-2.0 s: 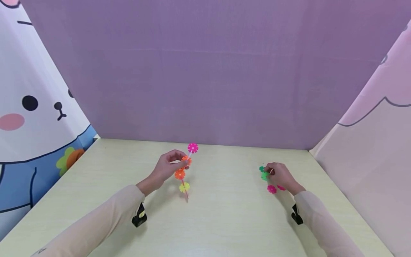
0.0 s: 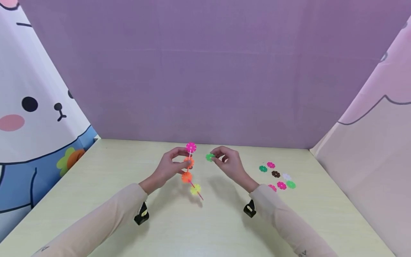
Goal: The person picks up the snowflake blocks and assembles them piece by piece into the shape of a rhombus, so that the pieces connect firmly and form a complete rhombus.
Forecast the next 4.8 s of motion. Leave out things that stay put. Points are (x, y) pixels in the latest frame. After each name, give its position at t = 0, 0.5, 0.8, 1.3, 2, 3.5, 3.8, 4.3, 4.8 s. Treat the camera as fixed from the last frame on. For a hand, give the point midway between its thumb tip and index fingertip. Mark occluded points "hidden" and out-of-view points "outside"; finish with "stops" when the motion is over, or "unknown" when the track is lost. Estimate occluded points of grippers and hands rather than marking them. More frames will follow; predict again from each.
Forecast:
light green snowflake block: (210, 157) (201, 155) (199, 154) (199, 153) (198, 153) (197, 156) (195, 157) (193, 157) (191, 156)
right hand: (210, 156) (202, 156) (200, 155) (200, 154) (199, 155) (208, 160) (223, 166) (251, 178) (266, 185)

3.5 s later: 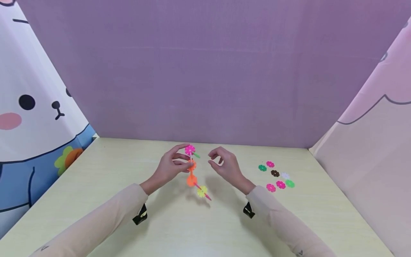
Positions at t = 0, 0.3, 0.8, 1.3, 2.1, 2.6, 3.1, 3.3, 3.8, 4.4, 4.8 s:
light green snowflake block: (196, 156) (195, 156) (193, 156) (190, 155) (189, 155) (188, 155) (189, 155) (189, 156) (189, 156) stops
pink snowflake block: (271, 188) (271, 188) (271, 188) (271, 188) (270, 187) (272, 186) (268, 183) (262, 178) (240, 172) (213, 163) (204, 162)
right hand: (208, 160) (223, 166) (250, 177) (266, 184) (270, 188) (270, 187) (267, 181) (261, 178) (240, 170) (214, 161) (204, 159)

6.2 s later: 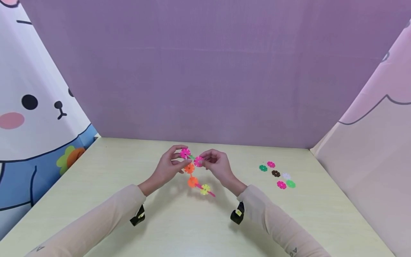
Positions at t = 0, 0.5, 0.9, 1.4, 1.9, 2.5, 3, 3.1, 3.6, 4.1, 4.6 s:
right hand: (199, 159) (198, 160) (197, 160) (199, 160) (214, 163) (249, 166) (261, 167) (262, 168) (262, 168) stops

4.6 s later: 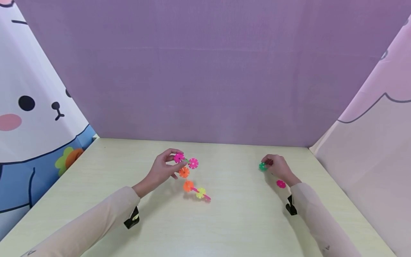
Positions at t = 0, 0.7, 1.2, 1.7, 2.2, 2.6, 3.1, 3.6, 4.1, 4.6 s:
dark green snowflake block: (263, 167) (245, 167) (226, 168) (210, 167) (205, 165) stops
right hand: (263, 164) (245, 167) (226, 168) (211, 167) (207, 166) (206, 166) (206, 166) (205, 167) stops

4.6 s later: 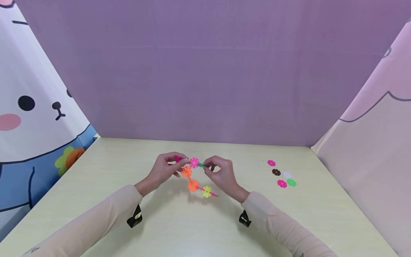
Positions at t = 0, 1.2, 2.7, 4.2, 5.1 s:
right hand: (203, 167) (203, 166) (229, 167) (280, 185) (281, 183)

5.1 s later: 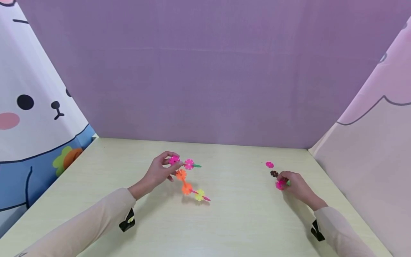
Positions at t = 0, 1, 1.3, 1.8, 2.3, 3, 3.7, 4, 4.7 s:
multicolored snowflake block chain: (184, 182) (184, 182) (185, 182) (185, 182) (185, 182) (186, 182) (190, 185) (191, 185) (189, 189)
light green snowflake block: (182, 163) (183, 163) (182, 163) (183, 163) (183, 163) (183, 163) (182, 170) (181, 172) (180, 173)
magenta snowflake block: (281, 185) (249, 179) (234, 176) (216, 169) (208, 166) (206, 167) (206, 169) stops
left hand: (179, 160) (180, 161) (179, 161) (179, 161) (180, 161) (180, 161) (187, 169) (189, 174) (191, 173)
right hand: (279, 184) (249, 178) (234, 175) (217, 168) (209, 165) (208, 166) (208, 167) (206, 168) (203, 169)

